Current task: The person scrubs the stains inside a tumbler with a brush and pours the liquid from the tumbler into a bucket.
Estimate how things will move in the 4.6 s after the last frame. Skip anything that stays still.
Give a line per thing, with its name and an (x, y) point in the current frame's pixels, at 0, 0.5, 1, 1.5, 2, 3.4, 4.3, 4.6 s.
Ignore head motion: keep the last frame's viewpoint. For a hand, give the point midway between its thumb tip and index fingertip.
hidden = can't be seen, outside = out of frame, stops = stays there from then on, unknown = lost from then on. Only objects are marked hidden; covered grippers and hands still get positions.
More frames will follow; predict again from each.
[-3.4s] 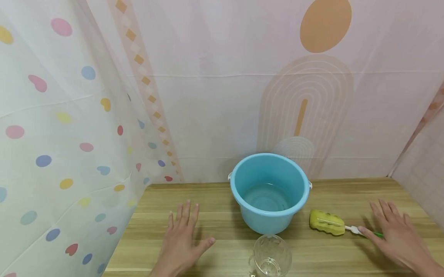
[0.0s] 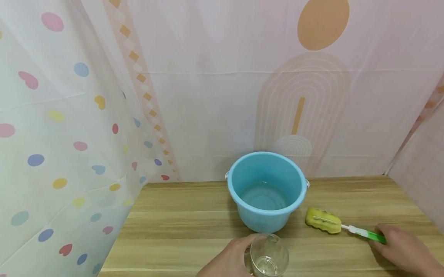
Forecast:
yellow sponge brush with green and white handle: (352, 229) (352, 227) (352, 227) (354, 227) (358, 222) (373, 211) (365, 208) (357, 211)
right hand: (359, 238) (361, 237) (362, 237) (364, 237) (369, 232) (384, 221) (379, 219) (372, 219)

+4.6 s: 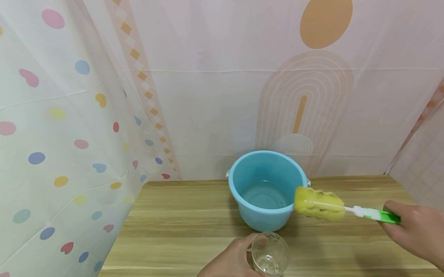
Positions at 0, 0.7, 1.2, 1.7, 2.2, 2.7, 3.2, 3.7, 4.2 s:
yellow sponge brush with green and white handle: (359, 211) (342, 217) (327, 223) (322, 224) (314, 222) (304, 222) (295, 226) (286, 234) (278, 243)
right hand: (374, 219) (360, 217) (345, 218) (337, 212) (327, 204) (319, 202) (308, 204) (289, 212) (280, 219)

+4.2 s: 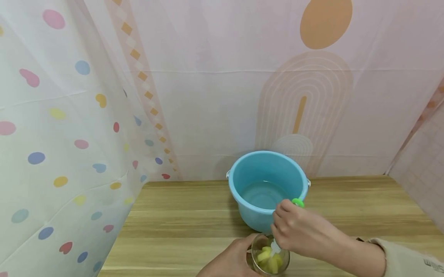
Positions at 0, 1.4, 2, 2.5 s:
right hand: (279, 220) (279, 215) (284, 221) (269, 230)

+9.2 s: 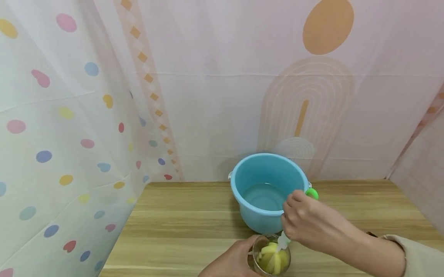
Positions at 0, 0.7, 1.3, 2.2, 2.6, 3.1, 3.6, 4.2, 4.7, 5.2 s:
yellow sponge brush with green and white handle: (285, 238) (276, 225) (290, 225) (283, 232) (281, 224) (288, 219) (296, 224) (291, 229) (286, 222) (293, 216)
right hand: (290, 211) (275, 201) (294, 203) (293, 204) (287, 196) (296, 195) (306, 201) (304, 204) (298, 197) (305, 193)

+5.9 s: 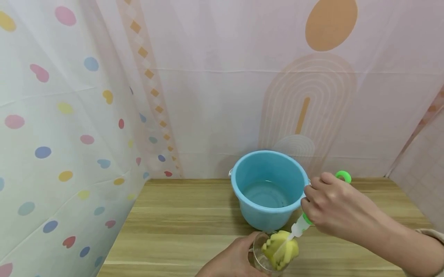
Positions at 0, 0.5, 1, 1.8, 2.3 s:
yellow sponge brush with green and white handle: (300, 225) (293, 223) (294, 214) (307, 221) (296, 217)
right hand: (316, 201) (309, 199) (309, 191) (324, 196) (314, 195)

